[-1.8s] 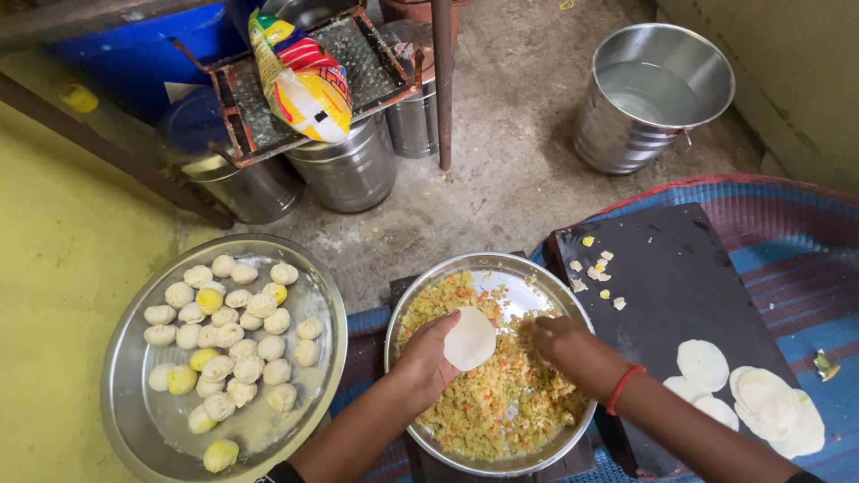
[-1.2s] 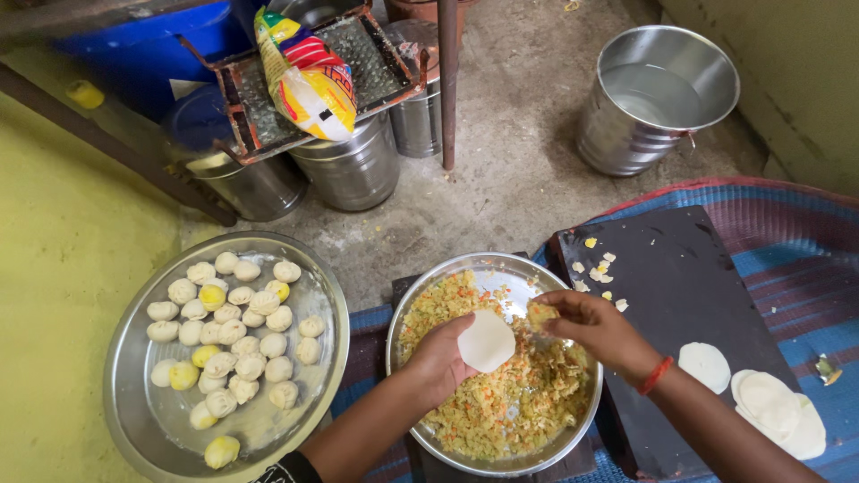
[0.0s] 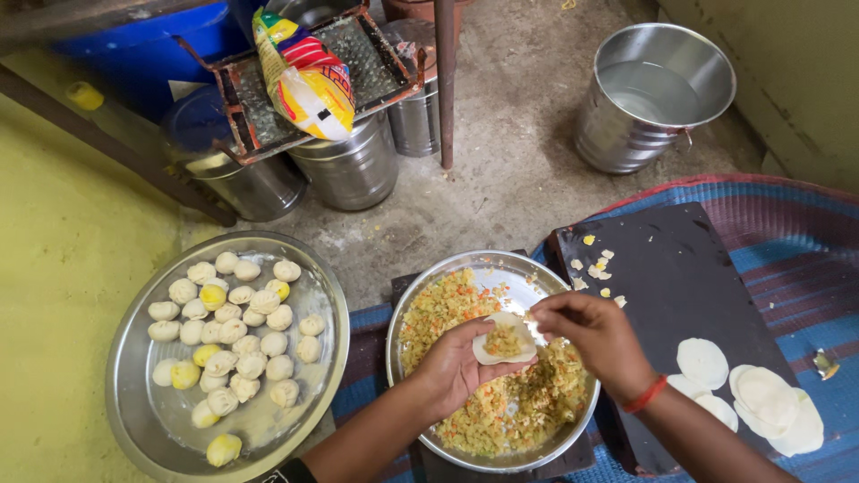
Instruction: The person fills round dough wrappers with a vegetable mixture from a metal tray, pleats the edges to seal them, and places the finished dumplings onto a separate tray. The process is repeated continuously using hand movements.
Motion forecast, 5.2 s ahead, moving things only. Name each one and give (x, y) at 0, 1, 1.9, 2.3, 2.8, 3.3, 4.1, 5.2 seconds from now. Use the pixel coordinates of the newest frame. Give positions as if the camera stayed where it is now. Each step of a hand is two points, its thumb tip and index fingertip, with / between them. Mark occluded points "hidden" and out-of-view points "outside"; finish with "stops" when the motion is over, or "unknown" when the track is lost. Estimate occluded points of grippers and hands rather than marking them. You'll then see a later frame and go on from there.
round dough wrapper (dumpling): (505, 341) (504, 339) (515, 360) (516, 363) (515, 343) (516, 350) stops
left hand: (488, 322)/(516, 327) (510, 332)/(515, 327) (519, 355)/(526, 340) (522, 349)/(532, 344) (521, 342)/(529, 330) (523, 349)/(529, 330) (518, 346)/(534, 334) (511, 342)/(523, 336)
right hand: (542, 318)/(535, 312) (534, 349)/(528, 342) (535, 356)/(533, 339) (538, 355)/(536, 344) (544, 340)/(540, 336) (535, 352)/(535, 337) (538, 355)/(538, 341) (526, 359)/(531, 345)

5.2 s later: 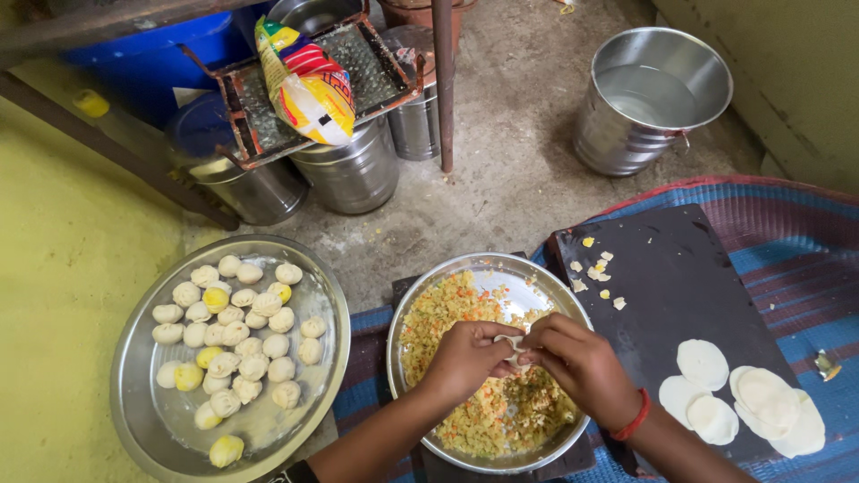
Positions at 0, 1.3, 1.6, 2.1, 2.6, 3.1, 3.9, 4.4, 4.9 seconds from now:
round dough wrapper (dumpling): (513, 352) (504, 350) (509, 352) (507, 352) (501, 349) (502, 349) (513, 341) (521, 336) (511, 343)
left hand: (510, 344)/(522, 337) (484, 305)/(524, 332) (493, 305)/(527, 324) (478, 302)/(527, 322) (476, 298)/(526, 326) (478, 301)/(523, 318) (509, 316)/(521, 345) (512, 320)/(526, 348) (501, 319)/(520, 345)
right hand: (525, 360)/(529, 346) (513, 353)/(521, 344) (519, 359)/(513, 335) (519, 359)/(512, 339) (522, 358)/(515, 344) (522, 354)/(519, 346) (534, 335)/(532, 332) (545, 333)/(538, 321) (538, 339)/(531, 334)

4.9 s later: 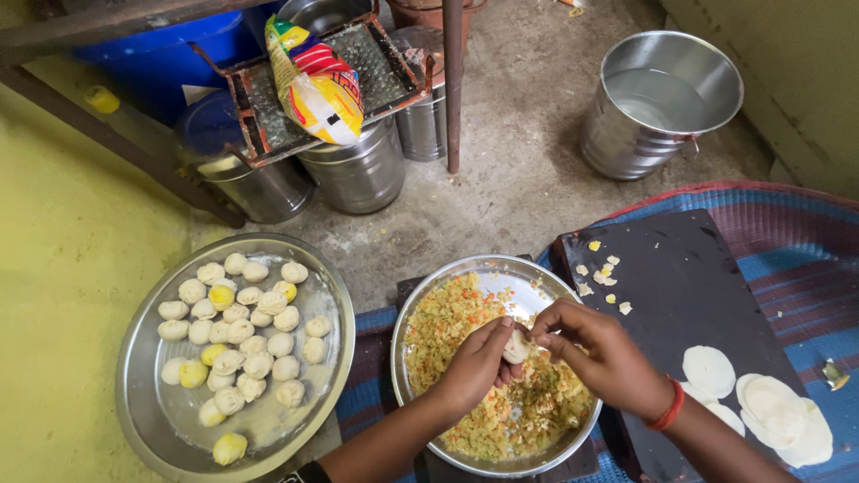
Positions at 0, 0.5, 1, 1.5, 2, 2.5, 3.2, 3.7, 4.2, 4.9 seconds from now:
round dough wrapper (dumpling): (517, 345) (513, 343) (515, 338) (528, 337) (526, 335) (525, 339) (277, 338) (252, 357) (224, 378) (224, 378)
round dough wrapper (dumpling): (709, 370) (709, 370) (709, 370) (709, 370) (709, 370) (709, 370) (704, 364) (697, 363) (482, 340) (480, 329)
left hand: (507, 320)/(526, 347) (531, 344)/(532, 345) (508, 329)/(531, 324) (513, 328)/(531, 335) (521, 336)/(536, 331) (512, 335)/(524, 337) (284, 343)/(264, 325) (256, 344)/(214, 317) (458, 303)/(496, 320) (461, 306)/(483, 309)
right hand: (545, 342)/(537, 337) (584, 296)/(576, 292) (580, 321)/(574, 301) (544, 354)/(542, 338) (537, 359)/(541, 341) (560, 348)/(539, 334) (696, 358)/(720, 351) (705, 345)/(701, 347) (527, 364)/(512, 343) (528, 358)/(514, 328)

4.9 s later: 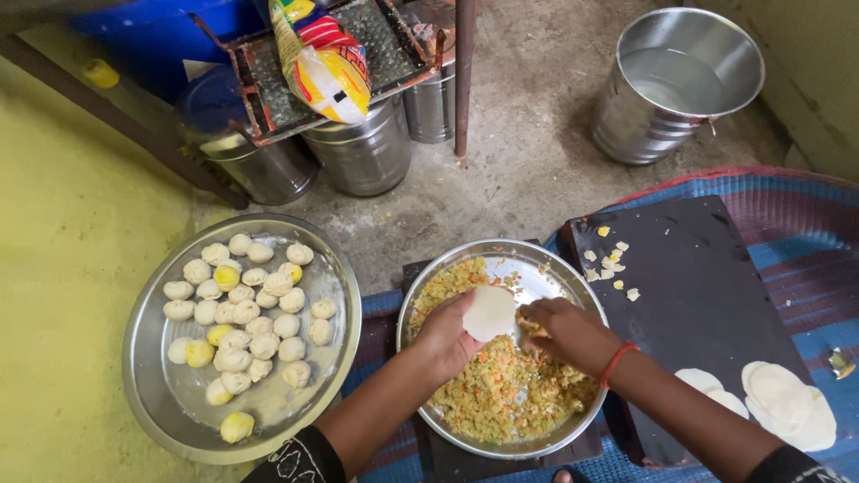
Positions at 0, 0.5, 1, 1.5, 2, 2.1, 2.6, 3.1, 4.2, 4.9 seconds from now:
round dough wrapper (dumpling): (489, 313) (496, 313) (495, 314) (504, 323) (509, 317) (507, 316) (508, 317) (513, 329) (520, 337) (521, 323)
left hand: (469, 290)/(491, 293) (484, 292)/(497, 290) (481, 291)/(500, 294) (491, 301)/(512, 301) (496, 305)/(519, 299) (493, 299)/(520, 299) (509, 307)/(522, 302) (517, 315)/(530, 316) (527, 329)/(538, 328) (525, 320)/(535, 305)
right hand: (536, 343)/(522, 312) (541, 333)/(526, 309) (547, 303)/(535, 286) (522, 325)/(507, 302) (548, 303)/(537, 293) (565, 289)/(551, 289) (540, 325)/(532, 318) (539, 329)/(536, 325) (538, 340)/(537, 329) (540, 335)/(538, 320)

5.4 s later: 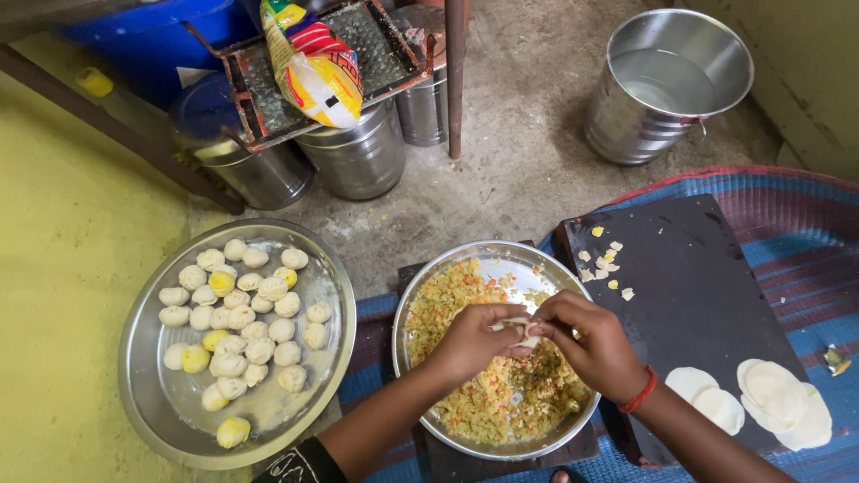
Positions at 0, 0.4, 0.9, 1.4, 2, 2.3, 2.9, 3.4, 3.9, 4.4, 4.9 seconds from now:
round dough wrapper (dumpling): (519, 333) (525, 331) (527, 329) (525, 331) (521, 327) (516, 319) (516, 329) (512, 329) (514, 320) (521, 320) (527, 317)
left hand: (522, 327)/(526, 309) (522, 330)/(533, 318) (520, 329)/(528, 320) (517, 331)/(522, 324) (516, 323)/(526, 330) (504, 295)/(524, 326) (479, 284)/(532, 311) (475, 284)/(527, 299) (495, 293)/(520, 290) (510, 302)/(528, 318) (518, 308)/(531, 330)
right hand: (536, 331)/(538, 324) (534, 338)/(536, 326) (539, 339)/(538, 319) (532, 342)/(532, 323) (529, 337)/(525, 316) (529, 318)/(534, 317) (522, 327)/(528, 321) (523, 333)/(524, 321) (530, 320)/(531, 316) (534, 318)/(535, 315) (542, 314)/(545, 310)

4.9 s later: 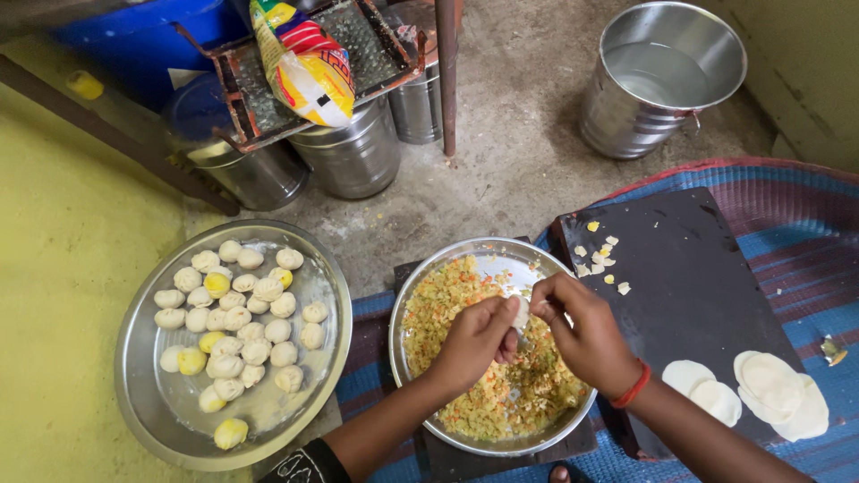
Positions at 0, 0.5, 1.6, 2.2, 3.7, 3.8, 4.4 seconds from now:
round dough wrapper (dumpling): (519, 311) (507, 321) hidden hidden (252, 404) stops
round dough wrapper: (717, 402) (717, 402) (709, 398) (709, 396) (502, 332) (501, 332) (517, 342)
left hand: (511, 303)/(525, 324) (498, 306)/(516, 327) (304, 350)/(266, 328) (350, 336)/(328, 320) (490, 314)/(503, 318) (487, 317)/(497, 320) (506, 330)/(513, 324)
right hand: (536, 309)/(538, 304) (537, 323)/(529, 314) (707, 399)/(720, 380) (721, 394)/(734, 381) (525, 377)/(525, 340) (535, 379)/(524, 352) (532, 334)/(527, 328)

